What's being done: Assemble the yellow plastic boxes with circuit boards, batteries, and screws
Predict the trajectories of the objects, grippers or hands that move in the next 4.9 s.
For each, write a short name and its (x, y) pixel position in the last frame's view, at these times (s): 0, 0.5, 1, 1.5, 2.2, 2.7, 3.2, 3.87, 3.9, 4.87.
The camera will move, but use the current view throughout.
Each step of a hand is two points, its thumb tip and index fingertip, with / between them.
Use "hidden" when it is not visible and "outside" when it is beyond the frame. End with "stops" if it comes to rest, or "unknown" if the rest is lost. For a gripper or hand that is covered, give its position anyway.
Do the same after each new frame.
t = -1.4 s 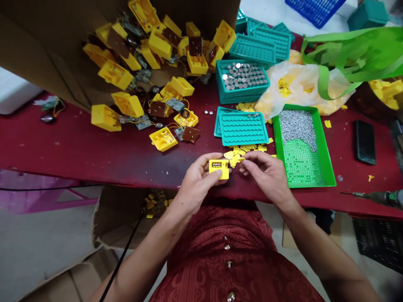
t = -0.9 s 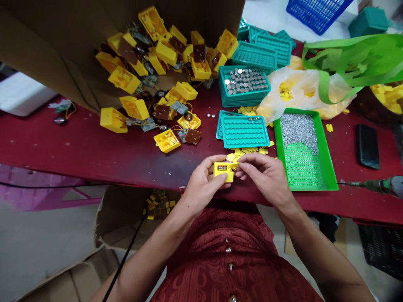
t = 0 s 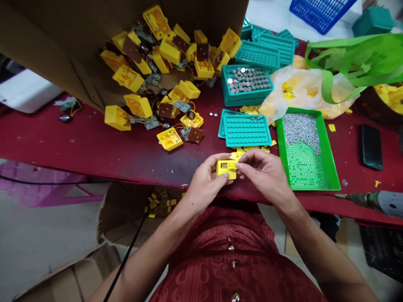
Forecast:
yellow plastic box: (226, 169) (226, 171) (227, 173) (228, 171) (230, 172) (232, 172) (231, 174) (235, 178) (235, 178) (258, 180)
small yellow battery cover: (232, 165) (231, 165) (226, 169) (230, 168) (231, 169) (232, 171) (232, 171) (236, 173) (236, 174) (258, 176)
left hand: (235, 173)/(232, 158) (234, 175)/(231, 159) (234, 174)/(235, 160) (232, 167)/(234, 160) (233, 174)/(234, 160) (234, 177)/(236, 160) (235, 167)/(237, 164) (247, 184)/(242, 168) (248, 184)/(243, 168) (269, 185)/(263, 171)
right hand: (235, 165)/(238, 164) (237, 164)/(229, 165) (237, 175)/(226, 173) (236, 169)/(236, 173) (236, 170)/(235, 172) (238, 169)/(237, 171) (235, 167)/(236, 164) (243, 173)/(236, 171) (243, 173)/(236, 171) unknown

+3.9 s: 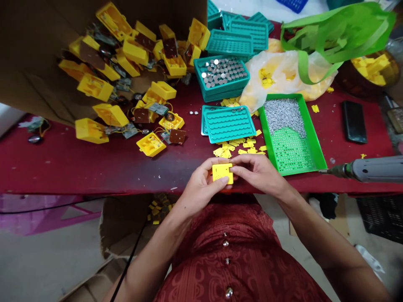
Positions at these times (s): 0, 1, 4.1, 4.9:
yellow plastic box: (222, 174) (245, 172) (268, 183) hidden
small yellow battery cover: (222, 169) (245, 168) hidden hidden
gray electric screwdriver: (372, 169) (372, 169) (401, 183) hidden
left hand: (233, 178)/(229, 163) (256, 175)/(250, 162) (271, 187)/(278, 176) (155, 211)/(165, 210)

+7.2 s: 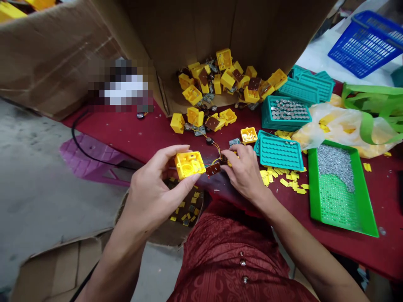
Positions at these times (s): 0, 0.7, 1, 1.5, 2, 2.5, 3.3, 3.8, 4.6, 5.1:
yellow plastic box: (190, 164) (222, 188) (223, 190) (224, 196) (247, 198) (257, 193) (254, 191) (264, 204) (245, 199) (244, 202)
circuit board with wired buzzer: (213, 169) (236, 187) (234, 188) (237, 189) (255, 185) (259, 171) (261, 175) (268, 182) (255, 194) (243, 220)
left hand: (199, 176)/(189, 149) (231, 200)/(225, 180) (221, 178)/(222, 180) (224, 188)/(229, 185) (243, 195)/(253, 193) (261, 196)/(263, 178) (272, 195)/(263, 181) (282, 211)/(278, 194) (253, 197)/(253, 189) (249, 204)/(252, 192)
right hand: (226, 163)/(224, 154) (258, 191)/(252, 186) (254, 193)/(250, 191) (257, 186)/(255, 187) (282, 182)/(278, 181) (269, 198)/(265, 194) (281, 199)/(273, 188) (277, 194)/(274, 183) (261, 198)/(262, 187) (256, 227)/(248, 226)

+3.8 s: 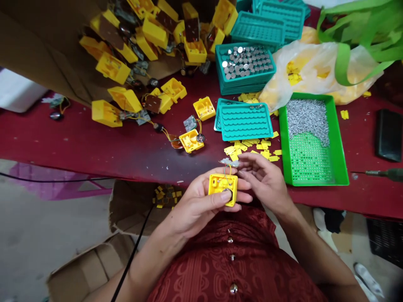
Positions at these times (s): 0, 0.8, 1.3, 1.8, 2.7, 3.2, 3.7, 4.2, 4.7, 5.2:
yellow plastic box: (223, 189) (201, 189) (192, 196) (203, 190) (214, 186) (214, 183) (221, 185) (226, 181) stops
circuit board with wired buzzer: (229, 162) (204, 183) (187, 219) (202, 201) (216, 192) (214, 185) (222, 186) (228, 183) stops
left hand: (236, 195)/(236, 174) (209, 184)/(209, 175) (194, 198)/(203, 180) (206, 199)/(212, 179) (225, 199)/(221, 174) (219, 180)/(220, 168) (225, 182)/(225, 170) (229, 179)/(233, 170) (224, 177)/(228, 171) (228, 179)/(231, 170)
right hand: (242, 172)/(238, 160) (212, 186)/(208, 174) (203, 223)/(189, 227) (215, 196)/(206, 202) (228, 188)/(221, 199) (225, 184)/(216, 181) (233, 184)/(227, 183) (237, 179)/(235, 179) (232, 181)/(229, 181) (234, 179)/(236, 184)

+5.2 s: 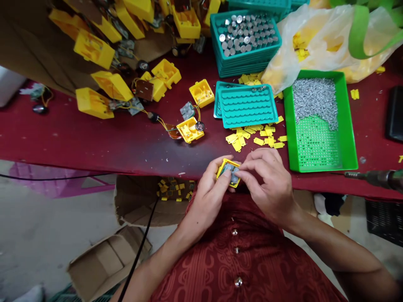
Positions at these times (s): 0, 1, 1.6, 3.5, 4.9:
gray electric screwdriver: (387, 180) hidden outside hidden hidden
yellow plastic box: (229, 173) (253, 169) (263, 169) (276, 180) (288, 183)
circuit board with wired buzzer: (230, 174) (252, 170) (263, 169) (278, 181) (290, 184)
left hand: (231, 168)/(233, 159) (258, 163)/(255, 157) (270, 163)/(266, 159) (288, 186)/(281, 171) (302, 185)/(302, 178)

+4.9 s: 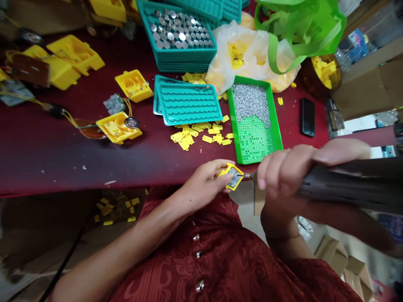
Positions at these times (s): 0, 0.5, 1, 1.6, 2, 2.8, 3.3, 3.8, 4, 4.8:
gray electric screwdriver: hidden (341, 151) (329, 151) stops
yellow plastic box: (231, 176) (218, 172) (165, 160) (138, 157) (146, 151) (157, 150) (158, 149) (149, 149) (151, 152) (154, 153)
circuit board with wired buzzer: (233, 177) (218, 172) (162, 162) hidden hidden hidden hidden hidden hidden hidden
left hand: (241, 175)/(243, 170) (227, 170)/(225, 162) (168, 154)/(169, 141) (131, 143)/(162, 137) (133, 136)/(159, 139) (149, 139)/(165, 136) (152, 135)/(167, 134) (137, 138)/(157, 131) (145, 143)/(160, 133) (146, 143)/(160, 139)

